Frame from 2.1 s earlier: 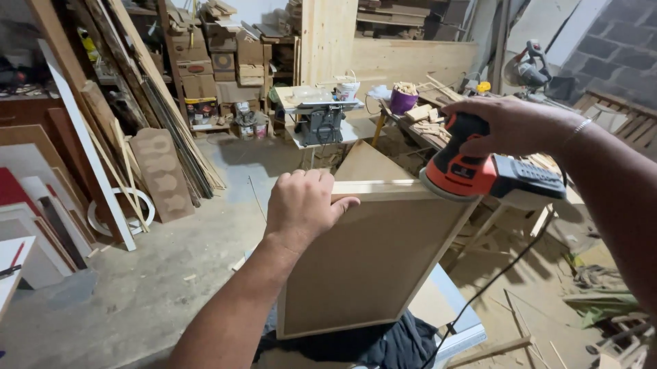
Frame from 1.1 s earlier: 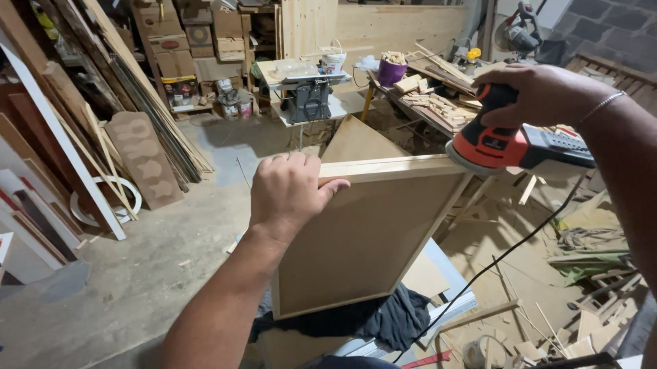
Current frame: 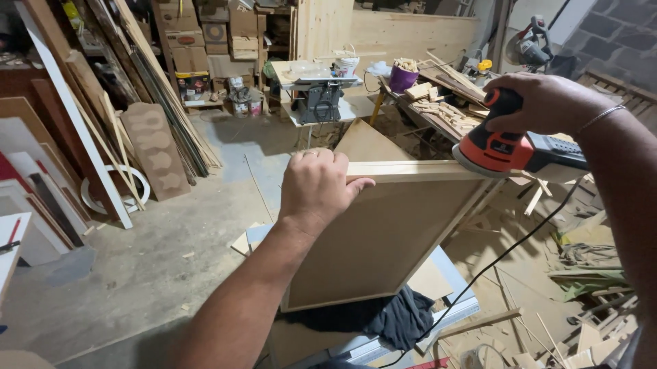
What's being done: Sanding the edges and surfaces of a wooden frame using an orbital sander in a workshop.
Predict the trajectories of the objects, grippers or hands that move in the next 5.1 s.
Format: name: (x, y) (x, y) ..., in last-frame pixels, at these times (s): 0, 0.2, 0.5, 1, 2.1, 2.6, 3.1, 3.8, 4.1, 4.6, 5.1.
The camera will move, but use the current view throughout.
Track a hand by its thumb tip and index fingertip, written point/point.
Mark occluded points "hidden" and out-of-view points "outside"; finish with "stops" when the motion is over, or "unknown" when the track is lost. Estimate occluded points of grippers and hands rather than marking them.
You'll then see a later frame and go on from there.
orange and black orbital sander: (500, 146) (496, 146) (498, 145) (503, 147) (481, 148) (511, 151) (499, 149) (470, 148) (456, 148) (439, 148) (454, 149)
wooden frame with fibreboard panel: (374, 236) (375, 236) (375, 238) (391, 242) (381, 243) stops
right hand: (492, 126)/(488, 92) (487, 124)/(484, 90) (487, 123)/(482, 90) (492, 127)/(487, 96) (468, 127)/(460, 94) (497, 126)/(496, 100) (484, 124)/(486, 91) (455, 124)/(453, 90) (439, 125)/(437, 92) (427, 134)/(420, 89) (443, 130)/(436, 91)

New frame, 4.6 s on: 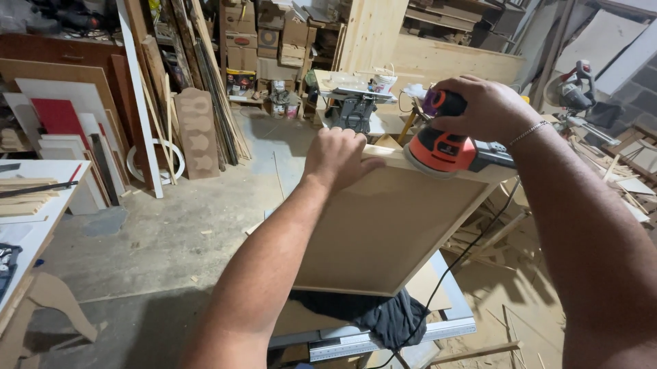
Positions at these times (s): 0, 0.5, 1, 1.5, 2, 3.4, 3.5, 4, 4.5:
orange and black orbital sander: (447, 145) (460, 147) (497, 157) (493, 155) (475, 151) (435, 144) (433, 144) (463, 149) (506, 156)
right hand: (437, 130)/(437, 91) (451, 128)/(451, 95) (492, 134)/(491, 104) (484, 132)/(491, 100) (466, 129)/(472, 97) (426, 123)/(426, 89) (426, 124)/(425, 89) (457, 130)/(458, 94) (500, 133)/(503, 104)

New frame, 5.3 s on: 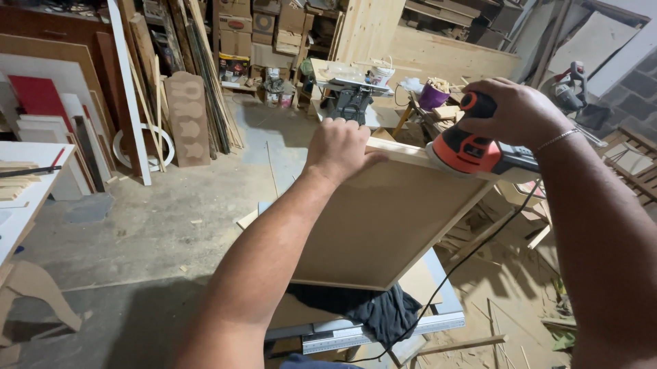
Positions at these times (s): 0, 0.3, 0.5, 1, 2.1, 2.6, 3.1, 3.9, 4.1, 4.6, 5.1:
orange and black orbital sander: (471, 147) (455, 142) (442, 141) (453, 140) (489, 148) (446, 139) (436, 138) (446, 141) (436, 140) (414, 134) (387, 130)
left hand: (393, 163)/(355, 144) (392, 162)/(356, 144) (391, 159)/(354, 147) (391, 160)/(357, 143) (389, 157)/(355, 144) (388, 156)/(358, 139) (367, 161)/(344, 146) (338, 160)/(332, 167) (340, 158)/(329, 162) (343, 158)/(331, 166) (341, 162)/(329, 169)
right hand: (462, 125)/(467, 90) (448, 120)/(450, 85) (434, 116)/(435, 85) (444, 116)/(448, 87) (481, 123)/(491, 94) (433, 114)/(443, 84) (424, 118)/(431, 82) (437, 117)/(442, 87) (425, 119)/(431, 86) (402, 114)/(405, 78) (374, 107)/(378, 71)

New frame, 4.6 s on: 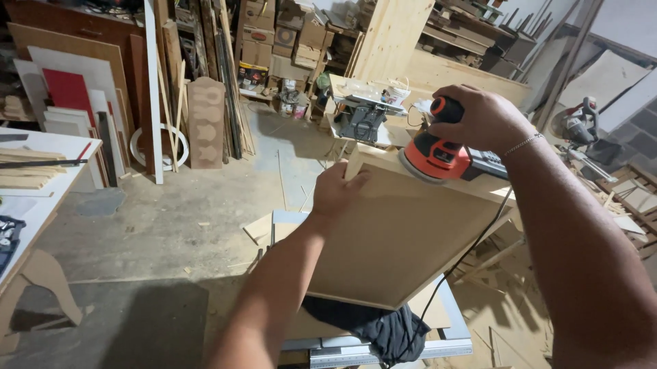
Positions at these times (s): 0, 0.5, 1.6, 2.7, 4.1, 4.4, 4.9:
orange and black orbital sander: (441, 152) (416, 146) (381, 133) (404, 142) (381, 137) stops
right hand: (432, 131)/(437, 98) (406, 123)/(412, 89) (370, 109)/(374, 73) (393, 120)/(399, 84) (370, 112)/(374, 79) (381, 115)/(381, 76) (377, 113)/(376, 72)

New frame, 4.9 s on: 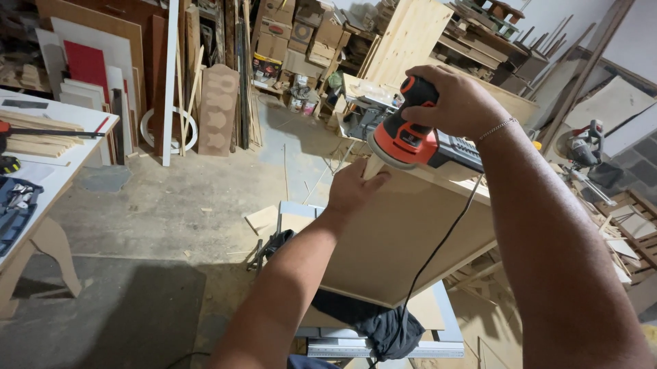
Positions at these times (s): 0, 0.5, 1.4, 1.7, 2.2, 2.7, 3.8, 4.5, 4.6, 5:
orange and black orbital sander: (411, 137) (413, 139) (436, 150) (434, 150) (421, 141) (425, 141) (476, 163) (516, 180) (512, 180) (490, 171)
right hand: (409, 114)/(411, 75) (412, 119)/(411, 76) (434, 138)/(435, 90) (430, 135)/(436, 93) (417, 119)/(422, 85) (422, 116)/(429, 94) (476, 139)/(480, 110) (516, 160)/(521, 134) (512, 159)/(514, 133) (491, 149)/(493, 119)

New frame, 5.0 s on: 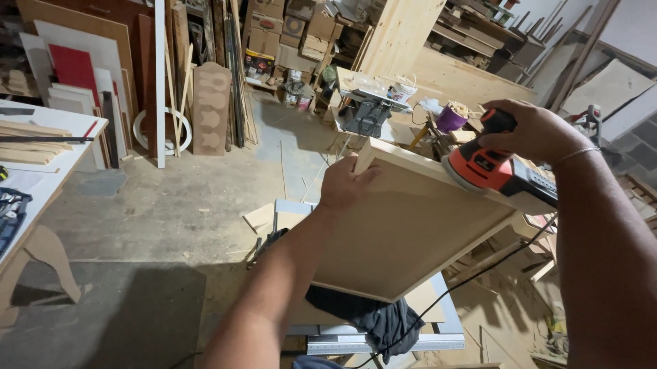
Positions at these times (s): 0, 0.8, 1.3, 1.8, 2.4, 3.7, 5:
orange and black orbital sander: (485, 162) (425, 139) (416, 133) (470, 153) (534, 182) (479, 159) (545, 186)
right hand: (485, 140)/(486, 109) (418, 121)/(422, 80) (412, 109)/(413, 71) (469, 129)/(473, 97) (534, 159)/(541, 131) (478, 136)/(478, 103) (545, 165)/(551, 135)

